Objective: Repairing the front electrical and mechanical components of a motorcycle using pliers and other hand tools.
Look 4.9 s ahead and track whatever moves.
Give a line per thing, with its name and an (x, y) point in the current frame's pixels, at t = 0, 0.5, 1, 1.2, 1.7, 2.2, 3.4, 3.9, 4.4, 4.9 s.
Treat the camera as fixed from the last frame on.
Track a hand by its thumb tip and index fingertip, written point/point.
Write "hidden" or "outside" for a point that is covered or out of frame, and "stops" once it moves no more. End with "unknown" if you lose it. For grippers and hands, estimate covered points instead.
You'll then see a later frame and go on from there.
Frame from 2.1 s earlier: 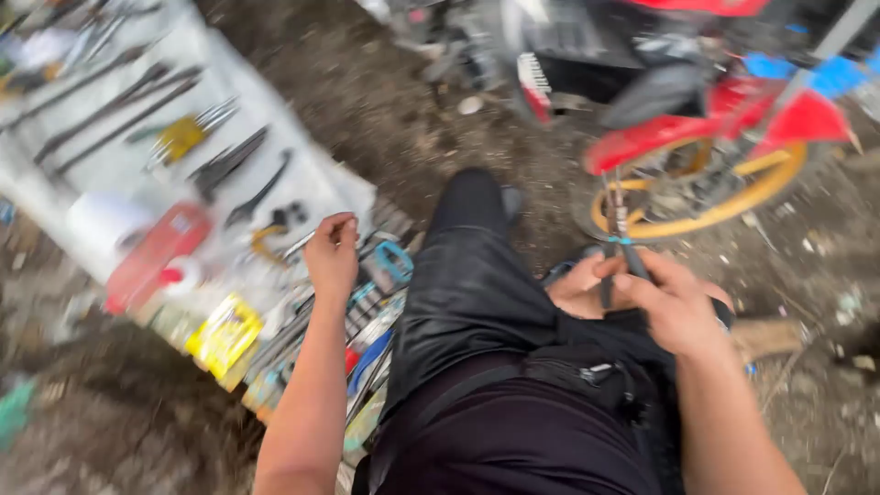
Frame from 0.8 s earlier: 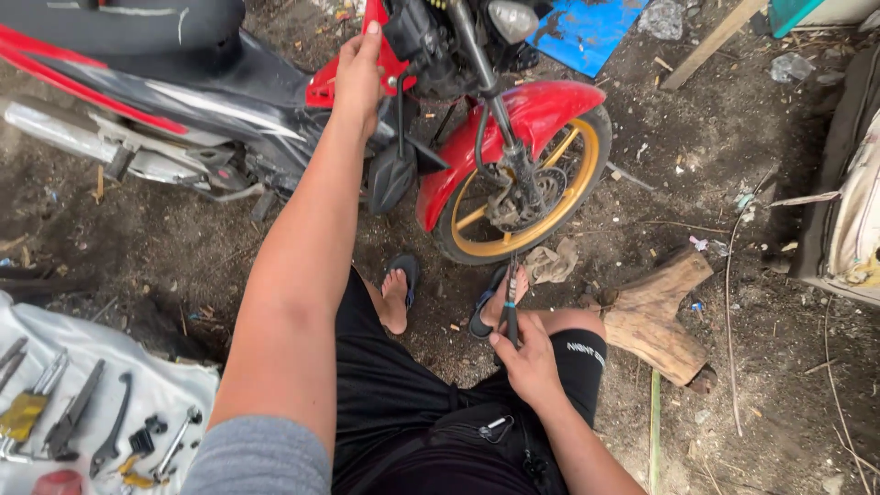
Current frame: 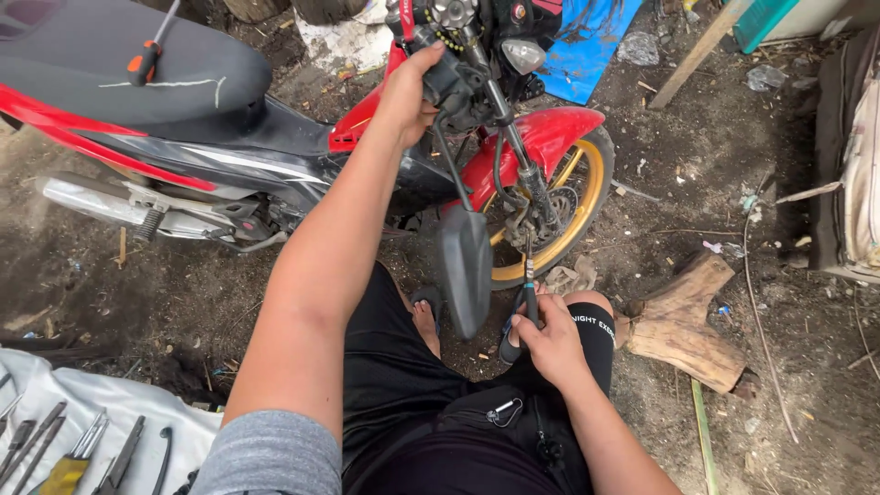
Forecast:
long-nose pliers with black and teal handles: (529, 283) (532, 276) (540, 265) (530, 266) (534, 266) (539, 267) (494, 142) (462, 84) (459, 79) (457, 76)
black side mirror with brake master cylinder: (465, 261) (499, 265) (408, 263) (456, 284) (507, 272) (360, 211) (330, 252) (311, 237) (306, 232) (315, 232)
left hand: (433, 46)/(448, 72) (456, 68)/(467, 73) (438, 55)/(462, 81) (453, 63)/(476, 85) (473, 51)/(495, 74) (426, 41)/(463, 59) (424, 45)/(453, 43) stops
right hand: (518, 323)/(520, 315) (525, 306)/(529, 295) (528, 298)/(538, 289) (525, 301)/(530, 289) (532, 301)/(539, 287) (537, 296)/(534, 284) (540, 174)/(484, 157) (510, 114)/(457, 102) (499, 106)/(453, 99) (492, 90)/(449, 95)

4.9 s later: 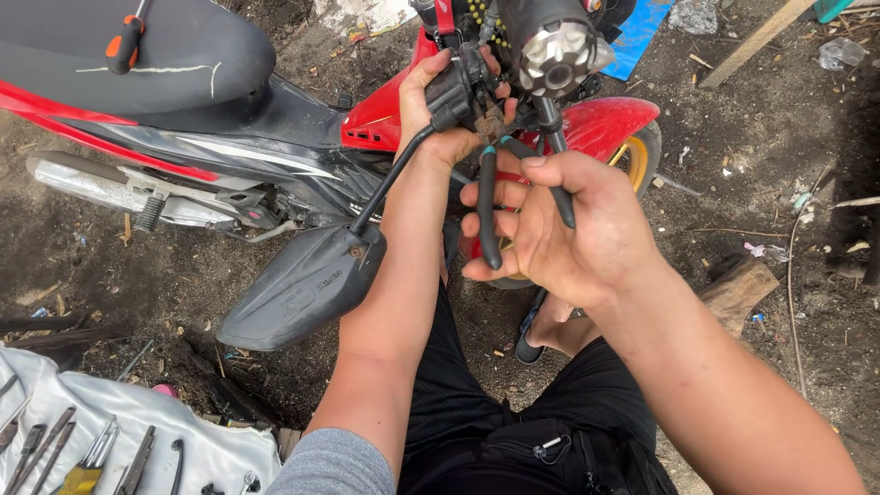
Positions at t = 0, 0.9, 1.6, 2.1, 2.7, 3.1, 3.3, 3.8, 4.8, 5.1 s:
long-nose pliers with black and teal handles: (494, 140) (492, 142) (492, 149) (489, 160) (487, 162) (486, 166) (483, 165) (484, 166) (485, 161) (488, 158)
black side mirror with brake master cylinder: (316, 279) (337, 282) (353, 276) (347, 281) (345, 282) (345, 284) (345, 282) stops
left hand: (441, 54)/(483, 46) (441, 58)/(482, 50) (449, 66)/(489, 57) stops
right hand: (539, 163)/(481, 162) (537, 165)/(491, 168) (530, 159)/(499, 173) (514, 188)/(488, 192) (513, 199)/(482, 185) (506, 205)/(476, 192) (509, 203)/(477, 195) (511, 208)/(470, 197) (512, 198)/(470, 185) (517, 187)/(479, 181)

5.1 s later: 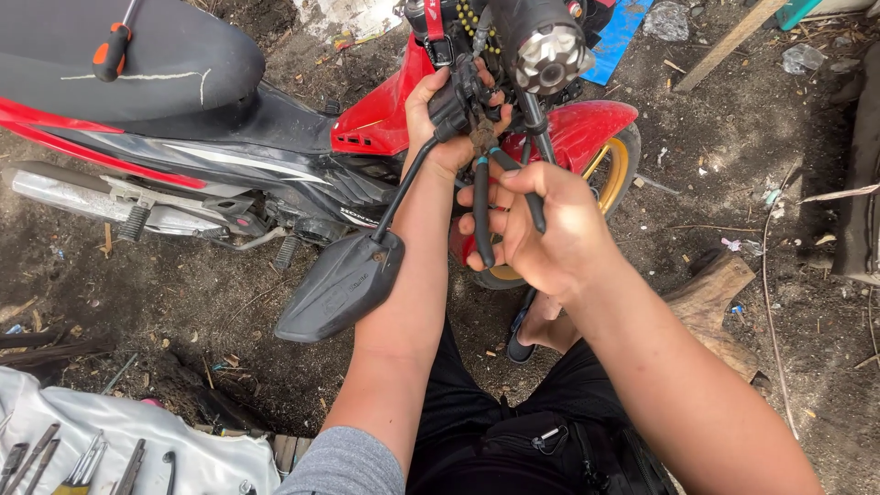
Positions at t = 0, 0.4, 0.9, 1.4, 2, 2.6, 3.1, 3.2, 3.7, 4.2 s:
black side mirror with brake master cylinder: (351, 279) (355, 278) (370, 275) (375, 273) (376, 273) (361, 261) (345, 261) stops
right hand: (515, 176)/(478, 172) (520, 170)/(485, 175) (516, 166)/(484, 168) (523, 158)/(497, 167) (525, 160)/(496, 169) (496, 177)/(473, 176) (521, 187)/(479, 190) (518, 190)/(489, 198) (512, 185)/(476, 179) (509, 187)/(480, 183)

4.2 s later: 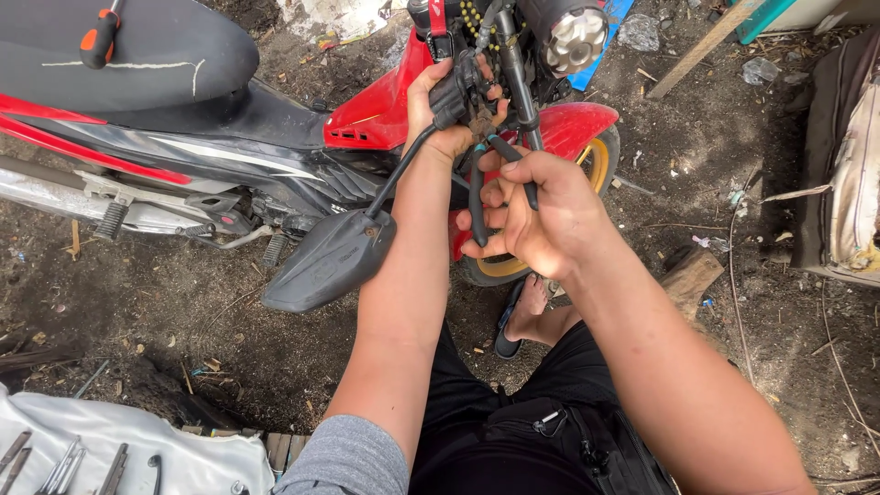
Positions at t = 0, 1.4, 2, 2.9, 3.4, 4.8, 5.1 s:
black side mirror with brake master cylinder: (340, 256) (347, 257) (355, 262) (359, 255) (363, 256) (374, 249) (369, 246)
right hand: (515, 168)/(486, 165) (513, 176)/(483, 163) (511, 154)/(488, 158) (505, 153)/(490, 160) (510, 145)/(493, 152) (530, 138)/(509, 144) (521, 150)/(503, 155)

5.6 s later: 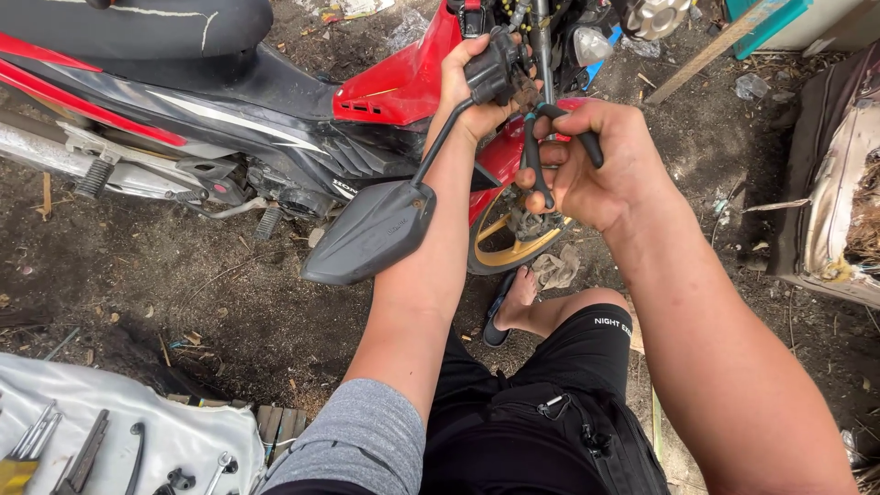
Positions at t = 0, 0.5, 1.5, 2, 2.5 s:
long-nose pliers with black and teal handles: (532, 109) (527, 106) (528, 112) (525, 117) (601, 199)
black side mirror with brake master cylinder: (378, 227) (380, 227) (370, 226) (343, 213) (327, 200)
left hand: (481, 38)/(516, 38) (479, 36)/(515, 34) (475, 37)/(511, 37) (473, 27)/(516, 23) (485, 17)/(510, 16)
right hand: (569, 120)/(545, 129) (560, 121)/(539, 127) (562, 128)/(541, 132) (555, 148)/(541, 156) (604, 259)/(591, 249)

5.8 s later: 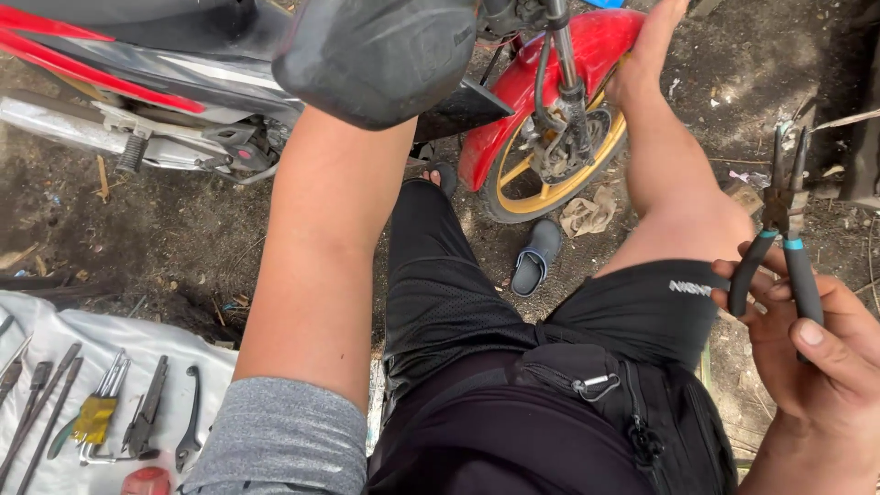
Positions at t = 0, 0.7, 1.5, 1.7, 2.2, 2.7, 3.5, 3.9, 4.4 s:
long-nose pliers with black and teal handles: (778, 231) (678, 227) (706, 241) (703, 245) (623, 227) (565, 157) (528, 147) (577, 187) (634, 197)
black side mirror with brake master cylinder: (381, 55) (277, 118) (328, 161) (339, 170) (361, 189) (311, 248) (252, 200) (366, 210) (397, 213)
left hand: outside (273, 49)/(314, 52) unknown
right hand: (802, 332)/(781, 294) (717, 314)/(692, 278) (735, 312)/(719, 267) (729, 314)/(712, 269) (640, 277)/(627, 239) (583, 233)/(592, 167) (584, 187)/(594, 157) (652, 196)/(656, 174) (716, 191)/(720, 152)

